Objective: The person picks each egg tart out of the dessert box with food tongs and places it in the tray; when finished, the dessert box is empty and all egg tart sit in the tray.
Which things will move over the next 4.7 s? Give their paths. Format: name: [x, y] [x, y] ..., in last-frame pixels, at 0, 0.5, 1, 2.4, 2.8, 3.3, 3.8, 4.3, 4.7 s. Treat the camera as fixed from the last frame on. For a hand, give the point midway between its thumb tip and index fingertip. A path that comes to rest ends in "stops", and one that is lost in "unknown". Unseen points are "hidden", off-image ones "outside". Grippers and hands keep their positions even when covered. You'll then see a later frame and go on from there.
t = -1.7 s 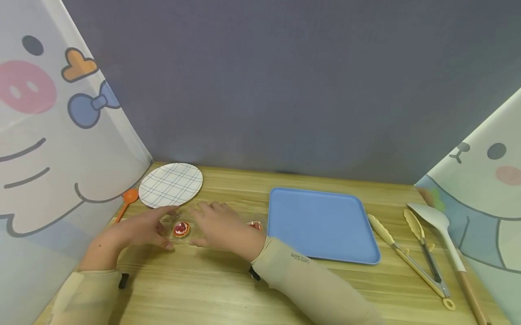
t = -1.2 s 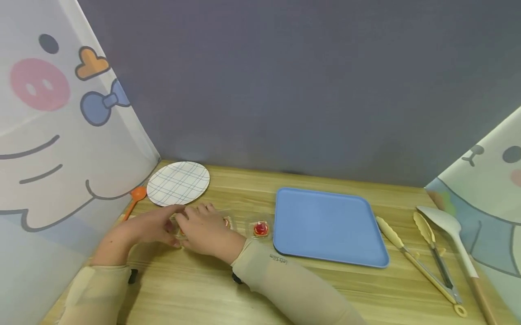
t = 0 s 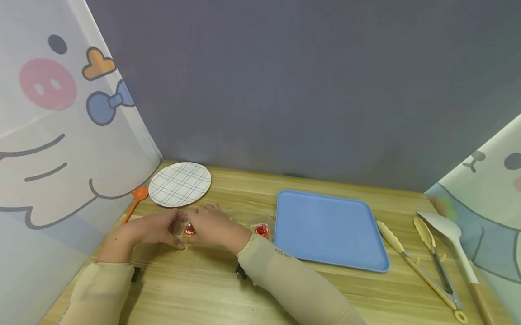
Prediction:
clear plastic dessert box lid: [190, 229] [189, 226] [188, 221] [192, 267] [196, 272] [200, 276] [201, 275] [195, 280] [192, 281]
right hand: [182, 234] [180, 232] [180, 227] [184, 271] [189, 270] [195, 268] [205, 275] [192, 268] [193, 264]

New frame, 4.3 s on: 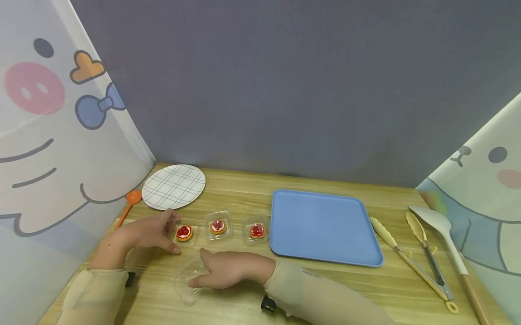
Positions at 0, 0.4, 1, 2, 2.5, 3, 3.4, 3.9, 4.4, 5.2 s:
clear plastic dessert box lid: [217, 226] [217, 226] [217, 226] [217, 225] [217, 225] [215, 225] [215, 224] [216, 221] [219, 227] [225, 262]
left hand: [173, 242] [173, 240] [194, 227] [206, 236] stops
right hand: [188, 271] [189, 266] [218, 221] [210, 228] [211, 231] [210, 231] [213, 230] [215, 220] [215, 231] [218, 256]

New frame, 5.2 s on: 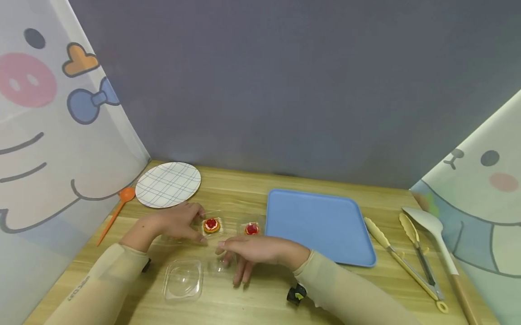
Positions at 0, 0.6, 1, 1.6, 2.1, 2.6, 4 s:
left hand: [199, 234] [200, 234] [199, 234] [198, 234] [204, 228] [230, 223] [238, 239]
right hand: [213, 255] [213, 255] [215, 256] [223, 252] [236, 238] [253, 220] [249, 228]

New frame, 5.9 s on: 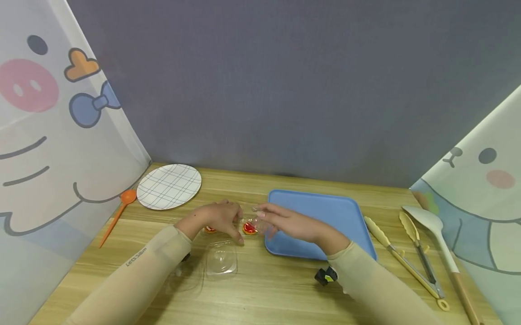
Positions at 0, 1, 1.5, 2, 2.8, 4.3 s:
clear plastic dessert box lid: [254, 224] [255, 261] stops
left hand: [239, 235] [238, 236] [238, 236] [238, 237] [237, 237] [166, 234]
right hand: [254, 214] [248, 251] [250, 253] [254, 254] [278, 244] [393, 227]

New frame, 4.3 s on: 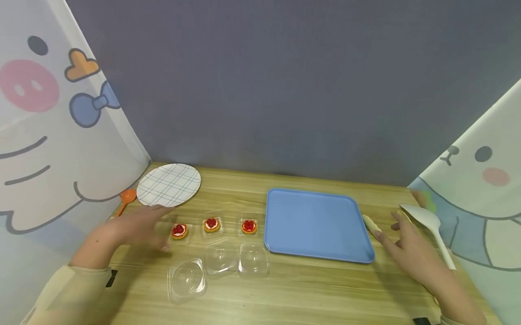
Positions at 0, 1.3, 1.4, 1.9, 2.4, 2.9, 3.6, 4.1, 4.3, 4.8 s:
yellow-tipped metal food tongs: [399, 248] [399, 248] [399, 248] [404, 252] [405, 253] [404, 250] [407, 246] [409, 244] [410, 242] [395, 224]

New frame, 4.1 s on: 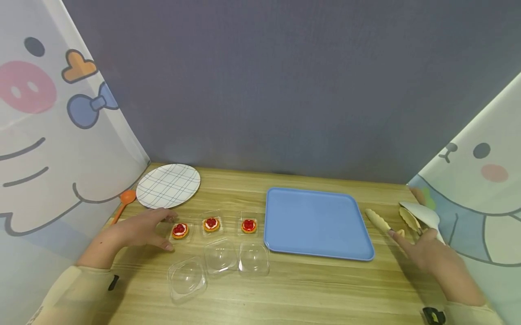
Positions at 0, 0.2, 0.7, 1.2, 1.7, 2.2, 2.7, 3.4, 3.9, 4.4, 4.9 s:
yellow-tipped metal food tongs: [409, 241] [410, 239] [395, 221] [349, 202] [310, 195] [270, 189] [228, 208] [211, 219] [206, 219] stops
right hand: [422, 239] [424, 237] [406, 222] [355, 205] [313, 199] [273, 195] [228, 213] [206, 226] [199, 223] stops

